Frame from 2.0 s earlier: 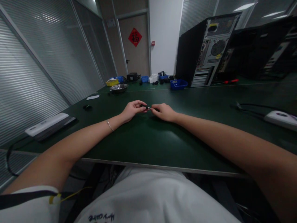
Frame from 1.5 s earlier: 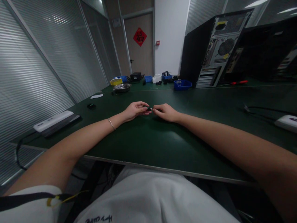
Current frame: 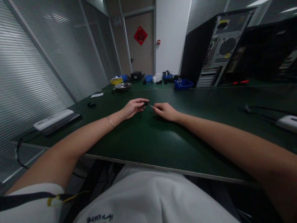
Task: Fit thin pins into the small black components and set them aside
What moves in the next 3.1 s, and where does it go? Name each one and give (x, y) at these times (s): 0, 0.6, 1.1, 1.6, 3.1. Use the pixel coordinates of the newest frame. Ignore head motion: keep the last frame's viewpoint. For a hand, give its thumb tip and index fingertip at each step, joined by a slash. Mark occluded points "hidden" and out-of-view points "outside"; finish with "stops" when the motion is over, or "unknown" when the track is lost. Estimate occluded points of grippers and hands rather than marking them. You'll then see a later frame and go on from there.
right hand: (153, 109)/(156, 113) (153, 109)/(156, 113) (153, 110)/(155, 113) (154, 112)/(156, 115) (153, 119)/(151, 117)

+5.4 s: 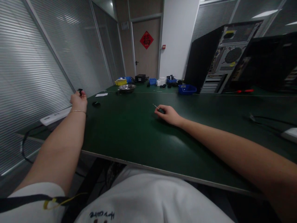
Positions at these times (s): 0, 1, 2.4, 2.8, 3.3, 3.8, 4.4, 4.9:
small black plastic component: (80, 91) (85, 90) (97, 94) (139, 99) (154, 109) stops
tiny green circuit board: hidden hidden hidden hidden (150, 114) (151, 112) (150, 105) (154, 105)
left hand: (80, 92)/(80, 91) (83, 90)/(82, 90) (95, 96)/(95, 91) (134, 101)/(137, 96) (150, 111)/(157, 107) (151, 112)/(154, 107) (149, 107)/(149, 104) (152, 108)/(153, 104)
right hand: (156, 113)/(155, 113) (156, 115)/(155, 115) (155, 116)/(154, 116) (156, 114)/(153, 109) (157, 112)/(154, 108) stops

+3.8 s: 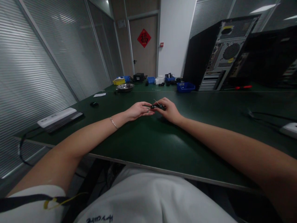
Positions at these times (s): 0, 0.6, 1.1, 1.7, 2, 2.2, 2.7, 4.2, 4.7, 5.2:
small black plastic component: (154, 107) (153, 107) (153, 107) (155, 108) (155, 107) (155, 108) (154, 108) (74, 94) (83, 92) (91, 89)
tiny green circuit board: (149, 111) (148, 104) (152, 104) (152, 106) hidden hidden hidden hidden hidden hidden
left hand: (149, 110)/(152, 106) (147, 106)/(147, 102) (151, 107)/(151, 103) (153, 107)/(152, 105) (153, 108)/(152, 107) (153, 108)/(152, 107) (154, 108)/(151, 107) (70, 94)/(76, 95) unknown
right hand: (156, 109)/(154, 106) (156, 109)/(154, 105) (156, 110)/(154, 106) (155, 111)/(154, 108) (155, 111)/(154, 108) (155, 111)/(154, 108) (155, 112)/(154, 109) (156, 112)/(153, 110) stops

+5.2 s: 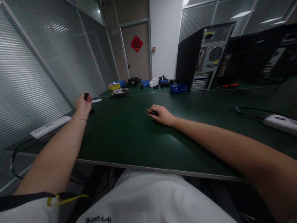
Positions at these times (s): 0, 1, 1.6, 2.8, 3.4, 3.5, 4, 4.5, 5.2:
small black plastic component: (86, 96) (145, 109) (146, 110) (144, 112) (145, 111) (145, 112) (144, 111) (140, 107) (138, 107)
left hand: (87, 95)/(89, 95) (144, 111)/(147, 107) (145, 111)/(148, 108) (143, 114)/(146, 110) (144, 112)/(147, 110) (144, 112)/(147, 110) (144, 112)/(147, 108) (140, 110)/(139, 105) (141, 110)/(140, 106)

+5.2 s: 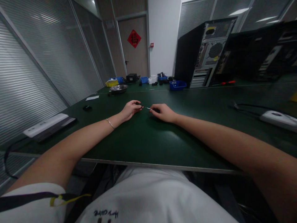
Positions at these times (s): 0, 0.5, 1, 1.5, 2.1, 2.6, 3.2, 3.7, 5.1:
small black plastic component: (138, 104) (144, 105) (145, 107) (145, 106) (147, 109) (146, 110) (146, 109) (91, 91) (146, 106)
left hand: (141, 107)/(140, 103) (145, 107)/(146, 106) (145, 109)/(146, 110) (145, 108)/(146, 108) (146, 110)/(147, 110) (145, 112)/(148, 111) (144, 111)/(147, 110) (91, 92)/(92, 91) (144, 108)/(145, 105)

